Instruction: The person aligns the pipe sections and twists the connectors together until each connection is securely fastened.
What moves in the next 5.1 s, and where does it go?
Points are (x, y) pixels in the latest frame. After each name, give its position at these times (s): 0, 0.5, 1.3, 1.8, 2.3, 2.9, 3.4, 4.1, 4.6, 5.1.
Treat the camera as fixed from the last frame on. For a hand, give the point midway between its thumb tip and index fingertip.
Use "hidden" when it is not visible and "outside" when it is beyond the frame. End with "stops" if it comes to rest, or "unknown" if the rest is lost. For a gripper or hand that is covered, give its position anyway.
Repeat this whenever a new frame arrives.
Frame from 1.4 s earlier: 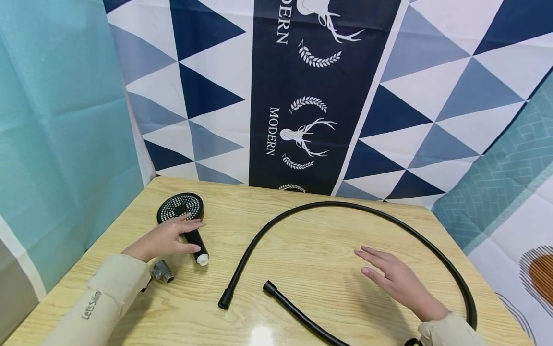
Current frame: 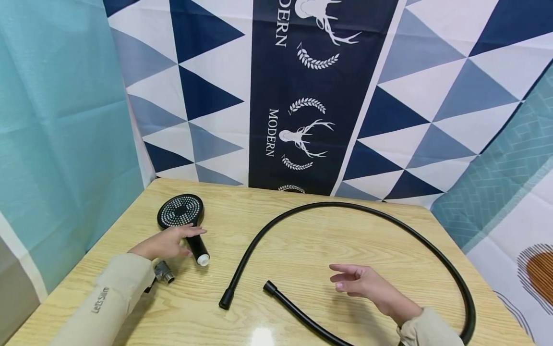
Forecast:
black handheld shower head: (183, 215) (183, 217) (182, 218) (182, 220) (182, 221) (178, 225) (170, 219) (168, 210) (168, 213) (170, 217)
left hand: (209, 244) (216, 244) (235, 232) (242, 224) (243, 225) (241, 223) (245, 220) (250, 221) (251, 231) (253, 240)
right hand: (341, 276) (331, 281) (317, 276) (309, 280) (305, 286) (287, 296) (279, 297) (279, 298) (275, 283) (280, 273)

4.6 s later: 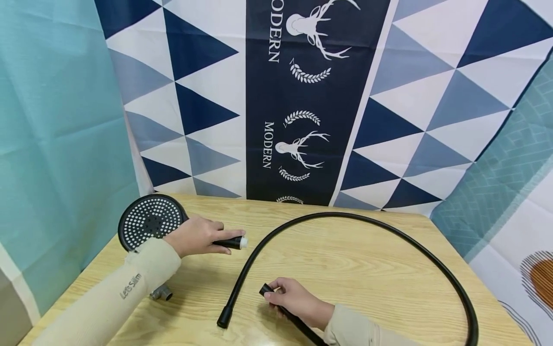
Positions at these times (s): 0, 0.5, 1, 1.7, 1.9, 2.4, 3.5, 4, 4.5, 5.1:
black handheld shower head: (162, 227) (165, 231) (170, 231) (175, 230) (177, 230) stops
left hand: (246, 243) (248, 252) (253, 257) (258, 263) (260, 265) (263, 268) stops
right hand: (272, 295) (276, 285) (278, 281) (278, 281) (278, 280) (278, 279) (275, 279) (276, 279) (275, 277) (278, 281)

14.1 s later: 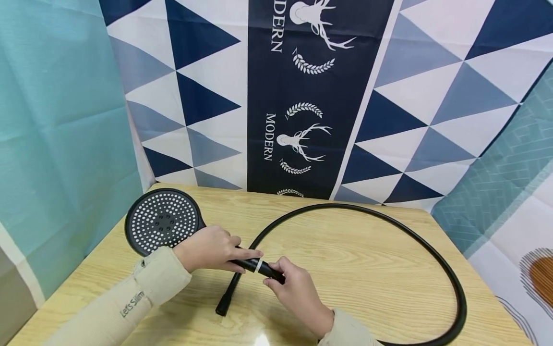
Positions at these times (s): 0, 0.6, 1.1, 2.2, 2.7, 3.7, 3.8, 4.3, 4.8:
right hand: (275, 276) (275, 270) (274, 270) stops

